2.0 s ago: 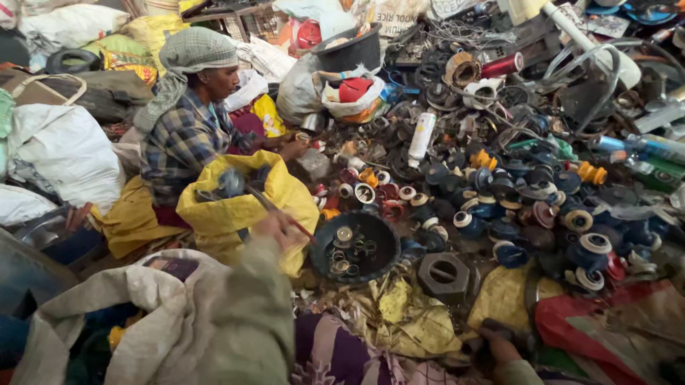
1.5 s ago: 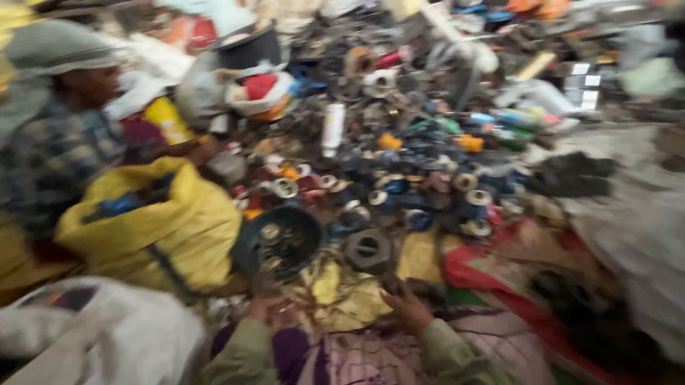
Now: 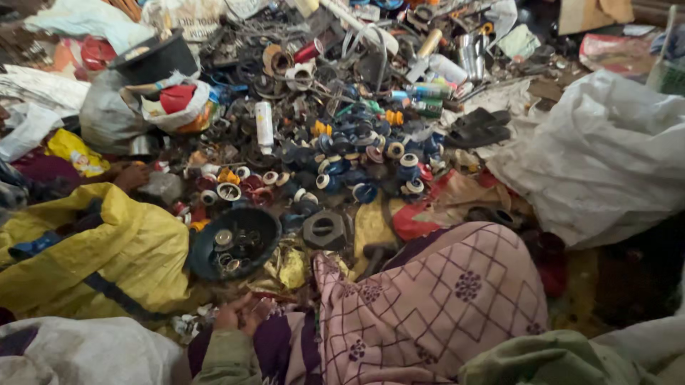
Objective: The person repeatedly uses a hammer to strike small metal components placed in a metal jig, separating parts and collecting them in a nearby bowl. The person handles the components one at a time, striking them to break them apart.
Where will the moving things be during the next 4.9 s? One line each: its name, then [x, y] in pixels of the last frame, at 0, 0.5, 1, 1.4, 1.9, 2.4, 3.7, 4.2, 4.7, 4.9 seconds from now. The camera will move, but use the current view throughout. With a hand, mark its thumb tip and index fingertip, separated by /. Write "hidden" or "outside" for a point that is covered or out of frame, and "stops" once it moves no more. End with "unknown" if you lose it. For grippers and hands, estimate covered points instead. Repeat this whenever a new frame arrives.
thin screwdriver: [274, 297] [281, 295] [288, 293] [292, 291] [301, 283] hidden [331, 279] [325, 273] [326, 267] [321, 269]
left hand: [244, 287]/[238, 294] [275, 288]/[279, 287] [282, 299]/[290, 299] [302, 303]/[307, 306] [316, 299]/[314, 295] [315, 257]/[309, 263] [340, 283]/[334, 282] [331, 277]/[328, 285] [329, 272]/[324, 273] [325, 271]/[319, 275]
right hand: [399, 276]/[389, 265] [447, 267]/[439, 268] [498, 247]/[517, 221] [428, 251]/[429, 234] [452, 259]/[450, 251] [439, 271]/[436, 261] [336, 226]/[334, 223] [453, 181]/[452, 168] [435, 193]/[408, 199] [414, 195]/[369, 205]

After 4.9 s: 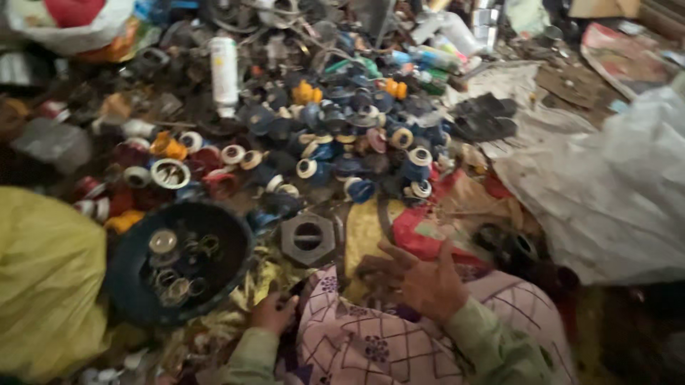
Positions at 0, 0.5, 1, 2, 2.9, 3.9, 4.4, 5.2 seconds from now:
blue plastic valve with white collar: [415, 164] [415, 164] [415, 164] [415, 164] [415, 164] [415, 164] [415, 164] [314, 250]
left hand: [296, 298]/[287, 299] [308, 297]/[296, 277] [324, 339]/[322, 336] [320, 349]/[319, 338] [306, 311]/[288, 310] [306, 287]/[309, 289] [306, 292]/[308, 298] [306, 289]/[296, 285]
right hand: [452, 240]/[385, 248] [491, 290]/[508, 286] [447, 286]/[454, 277] [453, 293]/[458, 284] [442, 289]/[449, 274] [425, 188]/[429, 191] [425, 179]/[423, 182] [339, 266]/[344, 264]

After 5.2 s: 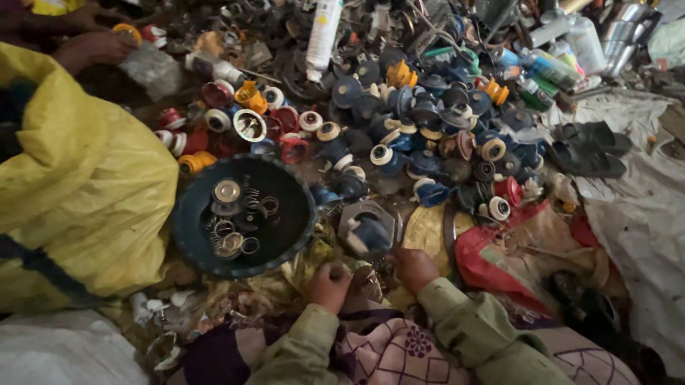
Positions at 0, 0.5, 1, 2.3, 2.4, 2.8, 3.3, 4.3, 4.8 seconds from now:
blue plastic valve with white collar: [367, 235] [360, 256] [355, 247] [345, 247] [345, 239] [352, 240] [340, 243] [358, 254] [357, 240]
thin screwdriver: [336, 273] [377, 270] [407, 267] [388, 262] [389, 261] [394, 258] [392, 264] [395, 260] [395, 257]
left hand: [351, 273]/[340, 265] [365, 278]/[344, 261] [341, 257]/[348, 248] [355, 259]/[330, 245] [351, 251]/[332, 240] [352, 252]/[336, 240] [327, 244]/[334, 246] [371, 271]/[347, 257] [357, 258]/[346, 246]
right hand: [390, 259]/[394, 259] [381, 270]/[382, 276] [404, 268]/[399, 264] [387, 266]/[391, 267] [387, 265]/[392, 266] [391, 261]/[395, 259] stops

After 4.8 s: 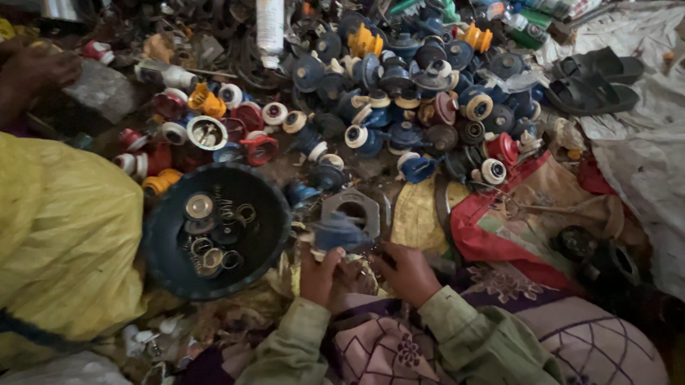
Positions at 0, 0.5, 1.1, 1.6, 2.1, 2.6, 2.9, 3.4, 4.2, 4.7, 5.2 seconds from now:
hammer: hidden hidden hidden hidden hidden [424, 260] [419, 260] [383, 206] [338, 242] [423, 235] [499, 212]
thin screwdriver: [375, 250] [384, 244] [392, 238] [386, 244] [389, 246] hidden hidden hidden hidden hidden hidden
left hand: [339, 254]/[328, 242] [340, 258]/[317, 238] [344, 256]/[316, 240] [342, 249]/[310, 236] [345, 259]/[325, 248] [344, 256]/[333, 253] [344, 257]/[337, 264] [347, 258]/[341, 260] [346, 257]/[343, 264] [347, 255]/[342, 257] [345, 258]/[335, 248]
right hand: [372, 258]/[378, 254] [379, 247]/[384, 242] [387, 243]/[392, 240] [384, 249]/[389, 244] [392, 252]/[400, 247] [412, 285]/[414, 282] [410, 263]/[408, 265] [392, 260]/[401, 250] [362, 275]/[377, 275] [390, 250]/[386, 239] [400, 250]/[407, 266]

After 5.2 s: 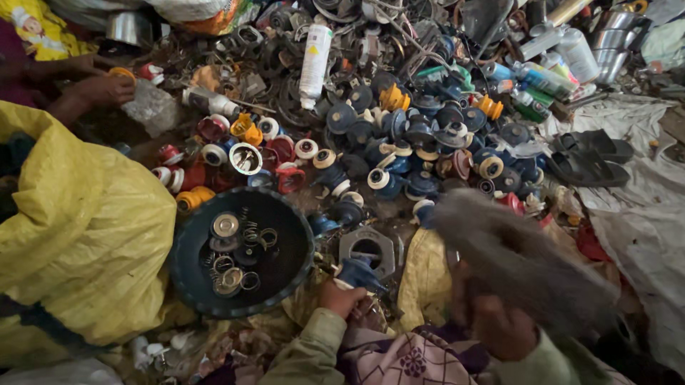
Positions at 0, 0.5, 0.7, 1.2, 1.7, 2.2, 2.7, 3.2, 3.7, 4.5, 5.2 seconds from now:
hammer: [519, 262] [430, 227] [474, 238] [502, 263] [431, 271] [371, 269] [377, 273] [496, 292] [411, 239] [430, 257] [361, 260]
blue plastic valve with white collar: [358, 276] [354, 275] [357, 283] [356, 265] [362, 276] [353, 278] [352, 278] [358, 277] [355, 276] [341, 275] [346, 279]
left hand: [362, 290]/[353, 279] [364, 293]/[356, 293] [363, 293]/[356, 291] [357, 286]/[337, 259] [368, 293]/[347, 266] [363, 286]/[343, 266] [366, 290]/[344, 272] [363, 291]/[343, 275] [359, 291]/[339, 276] [352, 300]/[338, 285] [355, 299]/[347, 286]
right hand: [424, 286]/[428, 303] [441, 274]/[443, 292] [477, 283]/[472, 287] [494, 296]/[473, 288] [446, 309]/[439, 306] [395, 301]/[405, 315] [402, 299]/[413, 310] [429, 294]/[427, 294] [428, 281]/[431, 302] [417, 279]/[428, 289] [382, 290]/[398, 297]

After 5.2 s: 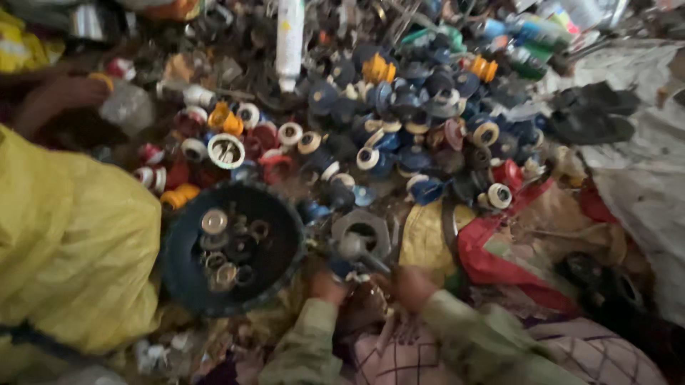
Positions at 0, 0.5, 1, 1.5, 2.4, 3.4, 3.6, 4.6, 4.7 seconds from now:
hammer: [352, 247] [384, 234] [390, 212] [358, 236] [379, 225] [351, 252] [369, 228] [344, 252] [345, 248]
right hand: [375, 274]/[393, 280] [389, 267]/[398, 273] [403, 259]/[406, 272] [380, 270]/[386, 282] [392, 260]/[405, 280] [373, 279]/[390, 290] [393, 263]/[404, 276] [368, 277]/[386, 286] [369, 277]/[388, 289]

